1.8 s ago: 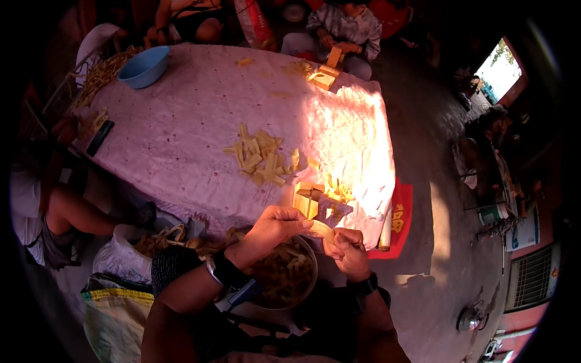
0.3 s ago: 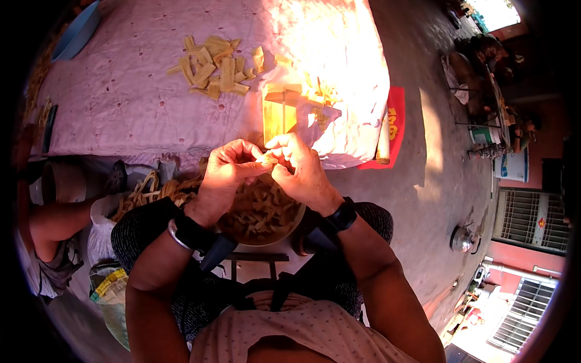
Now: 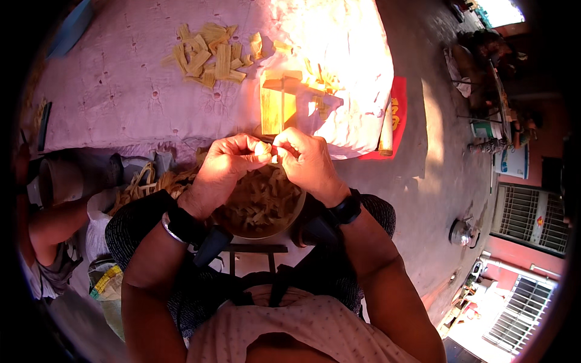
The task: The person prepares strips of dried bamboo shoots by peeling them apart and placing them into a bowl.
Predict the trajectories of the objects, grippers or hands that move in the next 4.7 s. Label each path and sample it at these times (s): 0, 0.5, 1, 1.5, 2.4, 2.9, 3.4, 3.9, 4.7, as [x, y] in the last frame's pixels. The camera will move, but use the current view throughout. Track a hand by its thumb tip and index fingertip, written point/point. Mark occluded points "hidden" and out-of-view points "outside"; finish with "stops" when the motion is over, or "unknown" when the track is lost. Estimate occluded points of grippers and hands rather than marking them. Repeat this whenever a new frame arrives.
long pale yellow bamboo shoot strip: [265, 151] [278, 153] [279, 154] [274, 141] [272, 161] [273, 120] [261, 126] [283, 150] [276, 144]
left hand: [267, 157]/[266, 155] [266, 147]/[265, 163] [268, 155]/[270, 159] [265, 149]/[268, 152] [262, 160]/[260, 169] [245, 116]/[240, 129] [243, 127]/[240, 133] [275, 155]/[269, 162] [276, 136]/[267, 139]
right hand: [280, 150]/[277, 143] [290, 145]/[297, 161] [282, 160]/[285, 149] [276, 154]/[277, 144] [274, 167]/[279, 158] [301, 119]/[305, 119] [294, 127]/[304, 127] [292, 128]/[300, 135] [286, 159]/[266, 135]

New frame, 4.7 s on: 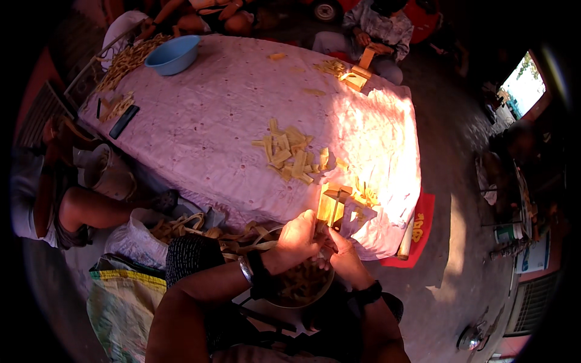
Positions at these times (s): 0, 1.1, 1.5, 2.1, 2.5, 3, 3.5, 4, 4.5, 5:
long pale yellow bamboo shoot strip: [321, 236] [318, 238] [317, 243] [321, 244] [320, 242] [320, 242] [315, 246] [312, 246] [327, 207] [319, 242]
left hand: [323, 229]/[316, 230] [320, 242]/[319, 240] [310, 239]/[314, 240] [309, 235]/[307, 241] [314, 240]/[311, 246] [313, 242]/[310, 248] [309, 242]/[305, 249] [303, 238]/[297, 242] [312, 201]/[306, 207] [320, 244]/[321, 244]
right hand: [325, 249]/[315, 227] [328, 240]/[328, 234] [324, 249]/[325, 247] [329, 249]/[333, 247] [319, 248]/[324, 242] [324, 242]/[332, 243] [314, 251]/[321, 244] [321, 251]/[323, 249] [347, 211]/[349, 212] [321, 233]/[325, 235]

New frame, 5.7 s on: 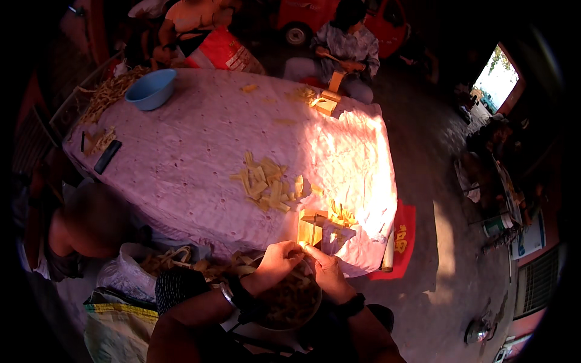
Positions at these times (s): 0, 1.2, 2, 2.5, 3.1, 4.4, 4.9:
long pale yellow bamboo shoot strip: [302, 247] [298, 261] [295, 271] [296, 266] [303, 265] [306, 237] [302, 240]
left hand: [302, 255]/[300, 257] [298, 265]/[297, 262] [296, 267]/[297, 269] [284, 259]/[276, 267] [299, 268]/[299, 272] [289, 234]/[283, 241] [287, 240]/[280, 244]
right hand: [310, 258]/[305, 245] [303, 269]/[302, 256] [301, 272]/[311, 277] [312, 268]/[311, 268] [300, 268]/[300, 264] [326, 238]/[326, 237] [324, 241]/[328, 241]

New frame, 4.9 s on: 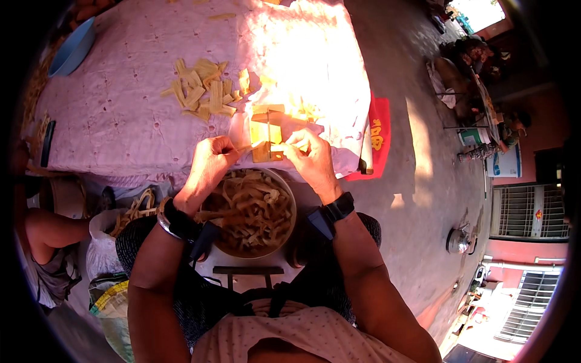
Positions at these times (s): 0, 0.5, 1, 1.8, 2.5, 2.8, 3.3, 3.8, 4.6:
long pale yellow bamboo shoot strip: [259, 147] [272, 177] [258, 159] [259, 174] [255, 175] [259, 187] [262, 187] [253, 186] [258, 135]
left hand: [242, 152]/[234, 158] [262, 181]/[260, 185] [258, 167]/[262, 172] [258, 175]/[257, 171] [256, 183]/[255, 179] [255, 181]/[257, 184] [247, 178]/[235, 185] [241, 180]/[235, 185] [238, 139]/[231, 147]
right hand: [286, 145]/[291, 144] [274, 154]/[276, 155] [265, 170]/[254, 155] [270, 173]/[262, 165] [270, 180]/[268, 173] [266, 181]/[275, 185] [272, 191]/[279, 173] [262, 190]/[266, 183] [281, 136]/[286, 137]

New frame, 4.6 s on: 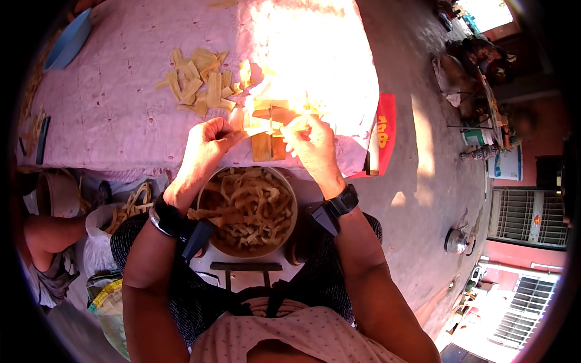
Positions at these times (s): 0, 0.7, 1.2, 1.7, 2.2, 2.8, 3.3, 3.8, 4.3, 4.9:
long pale yellow bamboo shoot strip: [261, 130] [255, 169] [254, 156] [245, 154] [260, 174] [256, 173] [257, 177] [269, 182] [261, 188] [264, 165]
left hand: [240, 134]/[232, 143] [252, 179]/[253, 183] [250, 170]/[253, 176] [250, 161]/[242, 159] [260, 177]/[258, 171] [256, 176]/[254, 172] [256, 178]/[255, 175] [249, 174]/[241, 189] [250, 183]/[247, 194] [244, 162]/[240, 172]
right hand: [286, 131]/[291, 132] [260, 165]/[262, 163] [264, 167]/[252, 163] [255, 182]/[247, 151] [272, 172]/[264, 167] [270, 171]/[265, 162] [267, 187]/[271, 182] [294, 170]/[303, 189] [265, 196]/[269, 182] [286, 163]/[290, 161]

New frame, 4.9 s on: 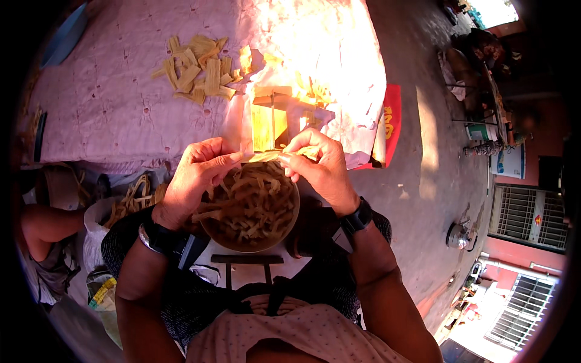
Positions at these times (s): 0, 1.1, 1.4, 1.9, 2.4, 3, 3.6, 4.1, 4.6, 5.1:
long pale yellow bamboo shoot strip: [261, 157] [252, 166] [255, 164] [252, 151] [240, 159] [253, 166] [256, 173] [263, 170] [257, 181] [249, 142]
left hand: [240, 154]/[236, 164] [262, 178]/[258, 171] [252, 174]/[249, 171] [259, 162]/[247, 156] [243, 149]/[244, 149] [252, 171]/[248, 168] [248, 171]/[251, 168] [245, 166]/[242, 185] [246, 176]/[244, 189] [243, 153]/[249, 160]
right hand: [286, 155]/[290, 152] [255, 162]/[266, 161] [266, 160]/[272, 169] [268, 172]/[247, 146] [261, 165]/[257, 152] [261, 173]/[257, 155] [262, 180]/[265, 177] [286, 159]/[292, 174] [264, 181]/[268, 177] [260, 157]/[260, 156]

